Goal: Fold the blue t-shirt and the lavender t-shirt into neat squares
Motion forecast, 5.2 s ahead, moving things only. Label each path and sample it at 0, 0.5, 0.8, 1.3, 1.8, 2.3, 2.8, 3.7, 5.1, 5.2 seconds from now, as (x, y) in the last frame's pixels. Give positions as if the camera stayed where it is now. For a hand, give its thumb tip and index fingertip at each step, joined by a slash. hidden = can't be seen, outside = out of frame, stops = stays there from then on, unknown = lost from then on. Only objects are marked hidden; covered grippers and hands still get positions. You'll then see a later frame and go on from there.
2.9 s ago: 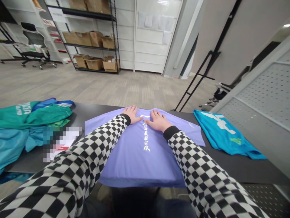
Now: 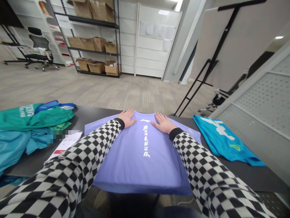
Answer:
lavender t-shirt: (145, 147) (145, 147) (145, 147) (145, 147) (145, 147) (145, 147) (145, 147) (145, 147) (147, 161) (147, 160)
left hand: (136, 119)/(134, 111) (136, 118)/(133, 110) (141, 131)/(138, 120) (141, 137)/(138, 123) (142, 139)/(140, 124) (138, 146)/(136, 129) (125, 163)/(125, 142) (89, 188)/(93, 179) (109, 214)/(110, 204) (111, 217)/(111, 205)
right hand: (152, 121)/(155, 113) (151, 121)/(155, 113) (145, 131)/(146, 120) (144, 137)/(145, 124) (141, 142)/(140, 126) (146, 149)/(144, 132) (162, 158)/(161, 138) (193, 177)/(188, 168) (182, 205)/(186, 208) (183, 204)/(190, 211)

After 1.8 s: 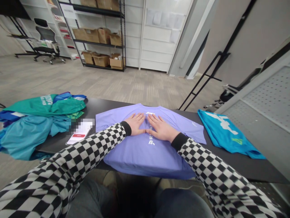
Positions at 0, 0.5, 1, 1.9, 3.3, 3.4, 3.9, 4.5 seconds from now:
lavender t-shirt: (150, 139) (150, 139) (150, 139) (150, 139) (151, 149) stops
left hand: (148, 130)/(145, 116) (144, 136)/(141, 121) (133, 149)/(132, 131) (103, 165)/(106, 159) (119, 188)/(119, 182) (120, 190)/(120, 182) (113, 175)/(112, 167) (112, 170)/(110, 170)
right hand: (146, 132)/(146, 118) (151, 138)/(150, 123) (166, 146)/(165, 130) (194, 163)/(189, 156) (182, 186)/(185, 189) (183, 185)/(188, 192) (155, 183)/(155, 184) (130, 169)/(130, 149)

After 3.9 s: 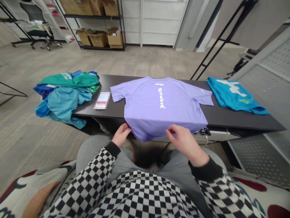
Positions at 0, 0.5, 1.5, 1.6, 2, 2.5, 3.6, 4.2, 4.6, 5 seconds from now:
lavender t-shirt: (162, 108) (163, 107) (162, 107) (162, 107) (163, 104) (163, 105) (167, 108) (168, 108) stops
left hand: (133, 130)/(132, 126) (133, 125)/(131, 127) (131, 128)/(124, 129) (131, 129)/(124, 129) (117, 100)/(117, 105) (126, 82)/(121, 83) (152, 83)/(155, 82) (152, 78)/(151, 79) (154, 82)/(153, 79) (144, 125)/(141, 115)
right hand: (168, 131)/(167, 133) (147, 125)/(145, 111) (148, 125)/(146, 110) (148, 125)/(146, 110) (159, 108)/(157, 98) (170, 113)/(165, 108) (172, 87)/(173, 92) (180, 90)/(177, 95) (181, 91)/(183, 93) (170, 96)/(169, 90)

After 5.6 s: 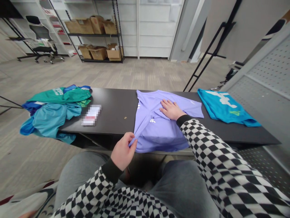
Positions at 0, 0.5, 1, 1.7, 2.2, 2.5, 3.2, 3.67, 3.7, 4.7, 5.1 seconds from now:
left hand: (135, 140)/(135, 138) (152, 166)/(150, 163) (138, 102)/(139, 101) (144, 93)/(143, 89) (128, 135)/(129, 140) (135, 140)/(136, 140) stops
right hand: (160, 109)/(160, 102) (160, 108)/(161, 102) (160, 108)/(161, 102) (159, 105)/(162, 99) (164, 100)/(164, 95) (158, 124)/(161, 128) (155, 139)/(154, 143) (156, 139)/(156, 142) (155, 139)/(155, 142) (156, 140)/(157, 142) (159, 140)/(158, 142)

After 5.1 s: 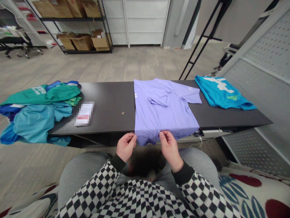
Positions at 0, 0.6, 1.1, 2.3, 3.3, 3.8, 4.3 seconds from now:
left hand: (137, 135)/(136, 137) (140, 137)/(138, 136) (145, 140)/(138, 145) (145, 165)/(143, 163) (149, 96)/(144, 87) (154, 103)/(154, 93) (153, 103)/(153, 96)
right hand: (160, 132)/(160, 135) (158, 133)/(157, 137) (156, 135)/(157, 137) (160, 143)/(160, 143) (195, 92)/(201, 94) (195, 87)/(195, 90) (192, 87)/(194, 89)

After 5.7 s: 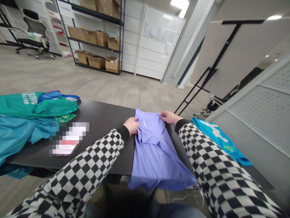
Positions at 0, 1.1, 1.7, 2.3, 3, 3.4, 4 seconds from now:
lavender t-shirt: (155, 149) (154, 149) (153, 149) (154, 151) (155, 162) (153, 162) (153, 160)
left hand: (144, 125)/(143, 123) (152, 155)/(153, 134) (153, 142)/(152, 130) (160, 147)/(165, 146) (158, 138)/(161, 137) (158, 134)/(164, 135) (156, 134)/(160, 136)
right hand: (161, 118)/(160, 117) (160, 120)/(159, 122) (194, 151)/(193, 155) unknown

